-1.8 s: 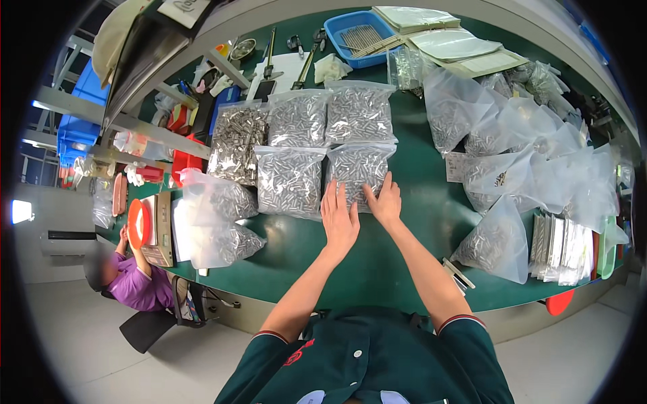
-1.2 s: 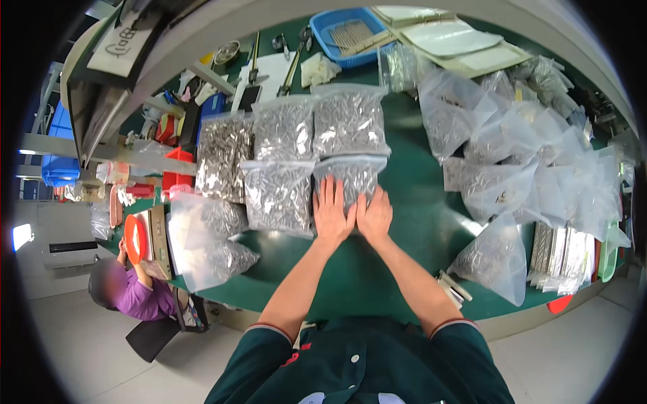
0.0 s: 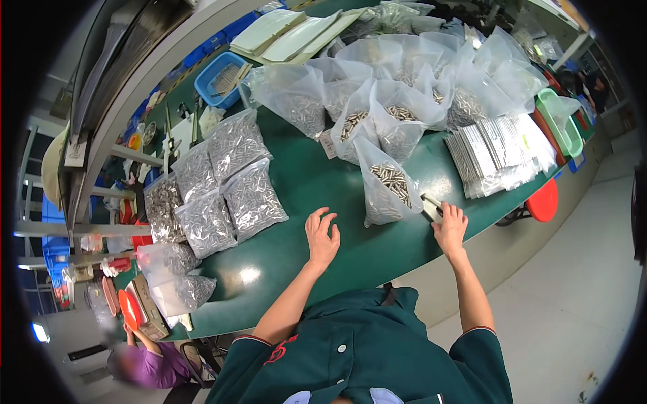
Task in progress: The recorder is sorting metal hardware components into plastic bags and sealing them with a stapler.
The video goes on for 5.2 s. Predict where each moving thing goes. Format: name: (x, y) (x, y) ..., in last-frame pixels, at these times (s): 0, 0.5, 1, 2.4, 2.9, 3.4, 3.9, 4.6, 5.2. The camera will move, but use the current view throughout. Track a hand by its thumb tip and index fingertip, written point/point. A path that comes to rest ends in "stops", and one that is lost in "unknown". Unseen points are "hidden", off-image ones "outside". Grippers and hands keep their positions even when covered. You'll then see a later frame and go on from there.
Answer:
clear plastic bag of metal pins: (293, 99) (285, 100) (297, 100) (297, 279) (290, 304) (293, 307) (290, 300) (293, 295) (279, 296)
left hand: (331, 227)/(332, 218) (300, 253)/(297, 245) (280, 272)/(281, 268) (261, 295)/(263, 295) (256, 313)/(252, 309) (252, 321)/(252, 320) (255, 324)/(254, 314) (267, 325)/(267, 317) (247, 326)/(251, 323)
right hand: (433, 226)/(440, 205) (284, 113)/(285, 89) (288, 115)/(300, 113) (326, 288)/(336, 284) (319, 316)/(324, 313) (334, 318)/(339, 314) (329, 302)/(327, 298) (326, 293)/(319, 287) (316, 292)/(312, 292)

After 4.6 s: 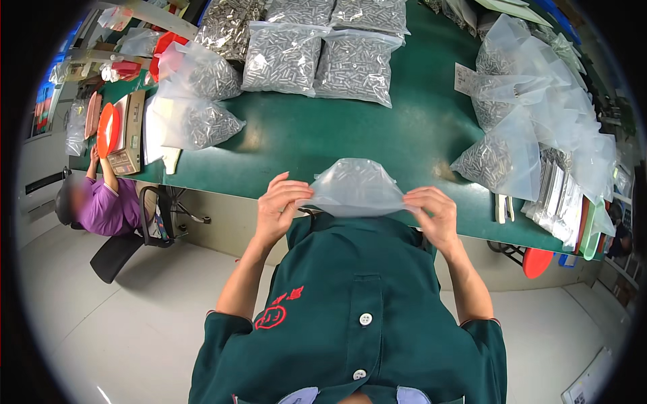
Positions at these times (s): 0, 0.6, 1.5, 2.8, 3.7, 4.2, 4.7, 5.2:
left hand: (305, 208)/(312, 199) (291, 199)/(298, 198) (315, 156)/(321, 164) (310, 159)/(313, 156) (313, 189)/(318, 187) (307, 153)/(314, 167) (317, 150)/(320, 168) (312, 166)/(315, 165)
right hand: (406, 210)/(406, 200) (420, 207)/(416, 205) (401, 164)/(396, 174) (405, 167)/(409, 157) (399, 202)/(396, 198) (412, 170)/(404, 183) (399, 164)/(393, 175) (406, 172)/(409, 168)

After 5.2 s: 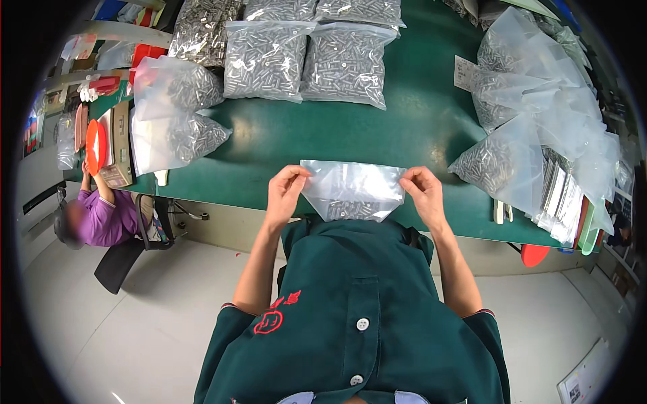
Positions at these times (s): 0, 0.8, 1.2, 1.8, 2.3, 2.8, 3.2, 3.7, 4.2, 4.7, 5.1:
left hand: (302, 177)/(305, 176) (301, 184)/(304, 173) (297, 190)/(295, 186) (310, 176)/(309, 177) (348, 188)/(340, 183) (354, 211)/(341, 199) (348, 200)/(357, 183) (335, 172)/(324, 174) (337, 150)/(324, 165) (332, 153)/(322, 163) (313, 169)/(310, 161)
right hand: (401, 179)/(404, 173) (400, 188)/(400, 178) (405, 193)/(406, 187) (391, 181)/(390, 181) (380, 191)/(379, 183) (373, 203)/(382, 201) (376, 197)/(383, 192) (375, 183)/(384, 185) (371, 167)/(380, 173) (374, 164)/(381, 167) (395, 173)/(396, 170)

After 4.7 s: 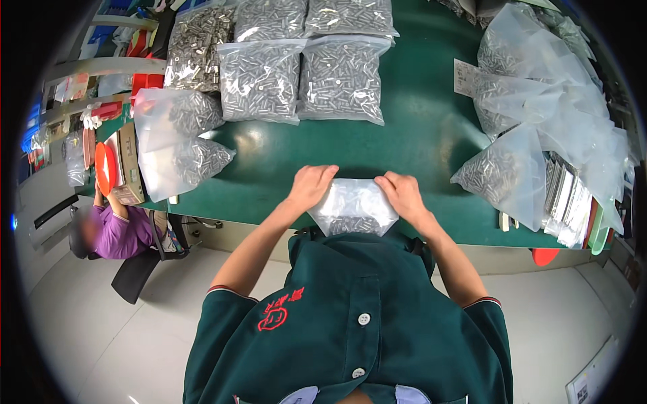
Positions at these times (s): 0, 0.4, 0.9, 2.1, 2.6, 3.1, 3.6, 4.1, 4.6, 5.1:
left hand: (333, 169)/(324, 178) (315, 187)/(312, 179) (306, 197)/(309, 189) (308, 190)/(310, 192) (311, 193)/(318, 184) (353, 206)/(349, 197) (360, 211)/(346, 207) (355, 216)/(345, 206) (328, 219)/(331, 202) (311, 210)/(313, 197)
right hand: (376, 178)/(384, 180) (396, 187)/(397, 184) (398, 196)/(394, 187) (393, 194)/(389, 194) (401, 196)/(397, 191) (403, 203)/(396, 200) (398, 215)/(393, 208) (403, 210)/(402, 207) (401, 206)/(399, 203) (401, 206)/(400, 202)

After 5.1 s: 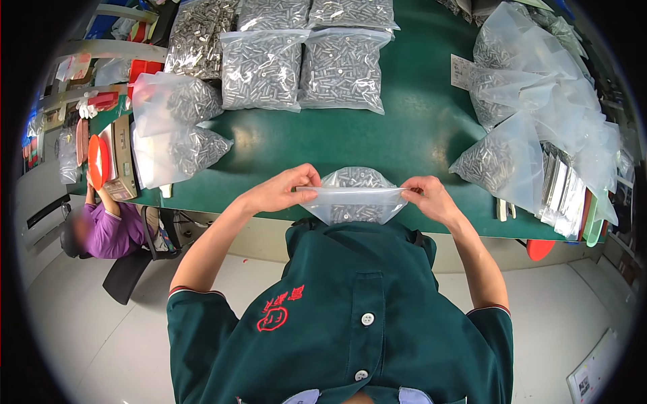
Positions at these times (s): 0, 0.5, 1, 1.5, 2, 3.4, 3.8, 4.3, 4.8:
left hand: (313, 197)/(314, 185) (305, 190)/(315, 183) (299, 188)/(309, 184) (298, 192)/(306, 184) (302, 193)/(308, 194) (342, 189)/(334, 191) (339, 186)/(329, 183) (332, 172)/(329, 170) (317, 190)/(320, 183)
right hand: (401, 195)/(399, 192) (402, 195)/(400, 193) (397, 191)/(397, 197) (399, 192)/(398, 198) (393, 189)/(391, 196) (391, 187)/(389, 195) (368, 178)/(386, 183) (375, 171)/(382, 180) (372, 187)/(394, 187)

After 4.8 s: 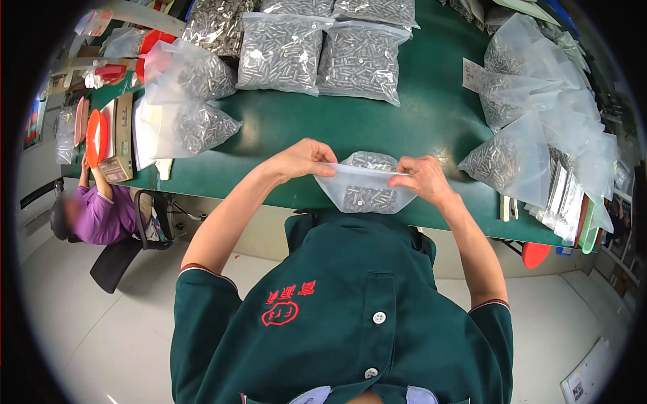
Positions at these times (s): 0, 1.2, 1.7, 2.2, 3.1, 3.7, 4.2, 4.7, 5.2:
left hand: (329, 176)/(332, 170) (319, 171)/(329, 160) (321, 174)/(329, 169) (317, 181)/(340, 172) (335, 180)/(334, 177) (327, 176)/(335, 172) (358, 163)/(351, 164) (364, 171)/(357, 172) (351, 170)/(346, 172)
right hand: (385, 177)/(406, 179) (391, 180)/(403, 181) (389, 177)/(401, 182) (387, 174)/(402, 185) (378, 179)/(391, 179) (378, 176)/(390, 176) (380, 168)/(393, 171) (390, 153)/(395, 168) (494, 194)/(506, 198)

